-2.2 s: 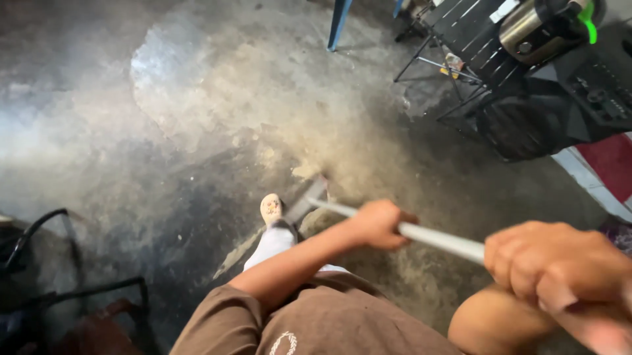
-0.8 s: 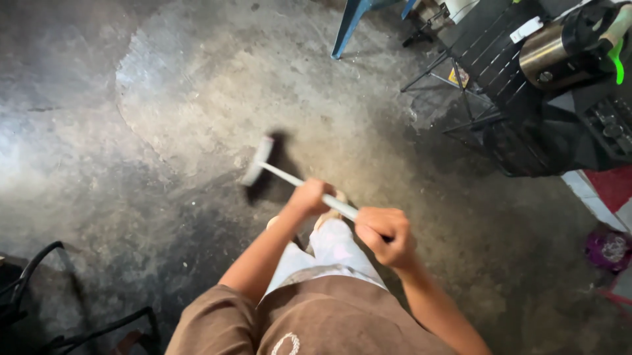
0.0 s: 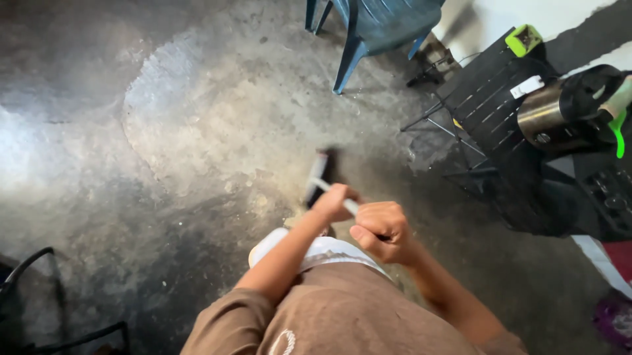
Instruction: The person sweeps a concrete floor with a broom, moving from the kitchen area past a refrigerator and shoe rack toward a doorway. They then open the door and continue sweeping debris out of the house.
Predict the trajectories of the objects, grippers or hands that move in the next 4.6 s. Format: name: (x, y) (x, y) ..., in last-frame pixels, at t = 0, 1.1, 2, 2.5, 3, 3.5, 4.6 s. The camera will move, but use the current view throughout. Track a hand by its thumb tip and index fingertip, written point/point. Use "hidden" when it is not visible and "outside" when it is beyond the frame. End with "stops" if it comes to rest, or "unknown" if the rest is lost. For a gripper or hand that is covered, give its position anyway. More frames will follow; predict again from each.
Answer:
broom with white handle: (338, 195) (275, 90) (222, 56) outside outside outside outside
left hand: (360, 210)/(360, 204) (315, 125)/(315, 121) (274, 93)/(271, 90) outside (291, 40)/(292, 34) outside outside
right hand: (355, 228)/(375, 236) (316, 99)/(335, 105) (260, 38)/(282, 39) outside outside outside outside

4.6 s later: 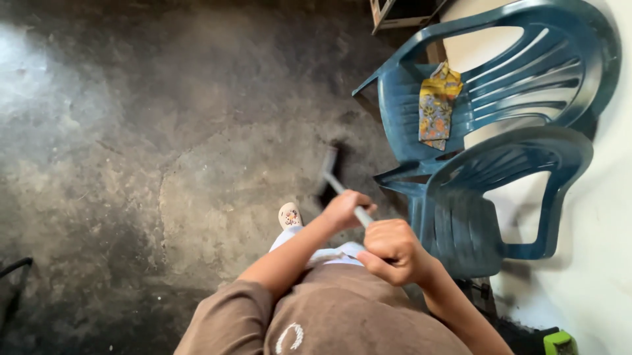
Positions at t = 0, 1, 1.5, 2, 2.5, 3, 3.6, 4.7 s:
broom with white handle: (343, 192) (347, 126) (460, 74) (341, 70) outside outside outside outside
left hand: (374, 209)/(364, 211) (373, 150)/(364, 152) (474, 113)/(469, 112) (364, 99)/(357, 101) (409, 40)/(405, 40) (341, 31)/(339, 29) (399, 0)/outside outside
right hand: (357, 253)/(384, 257) (405, 157)/(429, 161) (573, 74)/(593, 86) (405, 91)/(428, 94) outside outside outside outside

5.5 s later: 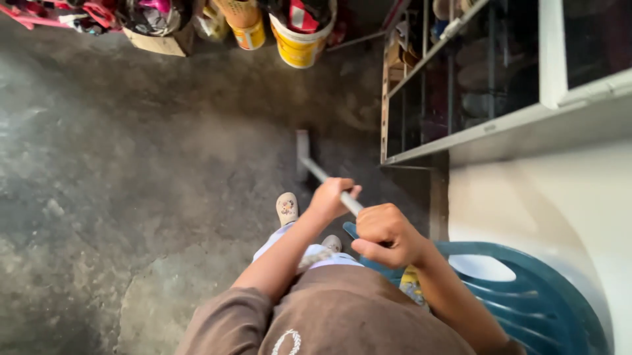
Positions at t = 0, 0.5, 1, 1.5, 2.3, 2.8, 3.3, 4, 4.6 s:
broom with white handle: (326, 179) (303, 146) (264, 135) (350, 61) (285, 46) (299, 22) outside (146, 28) outside
left hand: (360, 189)/(348, 194) (380, 165)/(373, 164) (312, 156)/(301, 160) (407, 101)/(413, 89) (339, 58)/(329, 67) (339, 49)/(332, 60) outside/(282, 10) (213, 44)/(211, 54) outside/(234, 1)
right hand: (357, 245)/(385, 243) (438, 192)/(456, 204) (294, 186)/(320, 180) (503, 50)/(530, 53) (385, 18)/(387, 24) (308, 36)/(331, 22) outside (195, 4)/outside outside

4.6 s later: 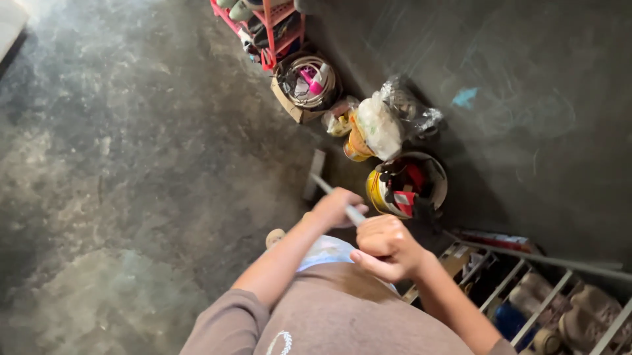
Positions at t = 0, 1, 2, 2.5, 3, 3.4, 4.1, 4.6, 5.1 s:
broom with white handle: (333, 193) (271, 130) (214, 68) (224, 94) (130, 52) (146, 89) (176, 174) (123, 91) (102, 218)
left hand: (365, 209)/(355, 211) (316, 152)/(309, 154) (270, 89)/(263, 95) (268, 99)/(267, 106) (216, 57)/(211, 46) (208, 97)/(201, 87) (209, 141)/(204, 139) (164, 84)/(165, 85) (145, 167)/(134, 156)
right hand: (353, 253)/(383, 254) (313, 168)/(333, 175) (241, 92)/(261, 105) (169, 46)/(196, 62) outside (152, 69)/(178, 71) (127, 46)/(158, 61) (170, 110)/(174, 110) (35, 101)/(83, 107)

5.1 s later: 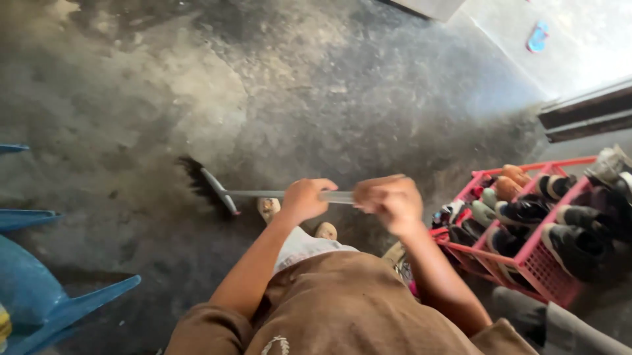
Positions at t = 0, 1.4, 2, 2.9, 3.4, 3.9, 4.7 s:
broom with white handle: (276, 194) (300, 71) (241, 70) outside outside outside outside
left hand: (324, 198)/(334, 187) (329, 105)/(335, 97) (288, 93)/(291, 67) (290, 17)/outside (325, 19)/(330, 21) outside outside
right hand: (382, 194)/(380, 209) (287, 92)/(295, 97) (319, 46)/(316, 49) outside outside outside outside

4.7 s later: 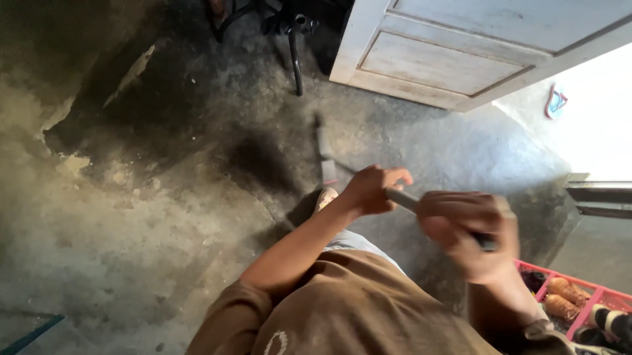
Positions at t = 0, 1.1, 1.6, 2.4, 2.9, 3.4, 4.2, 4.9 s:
broom with white handle: (354, 174) (377, 102) (340, 40) (314, 55) (315, 42) outside (364, 33) (397, 34)
white panelled wooden door: (469, 41) (469, 41) (469, 41) outside outside outside stops
left hand: (397, 192)/(407, 183) (414, 138)/(430, 131) (358, 85)/(369, 73) (330, 54)/(335, 54) (329, 43)/(335, 32) (376, 63)/(387, 54) (396, 100)/(404, 96) (413, 97)/(427, 95)
right hand: (429, 228)/(432, 229) (515, 127)/(503, 152) outside outside (342, 57)/(346, 31) outside outside/(419, 20) outside/(445, 6)

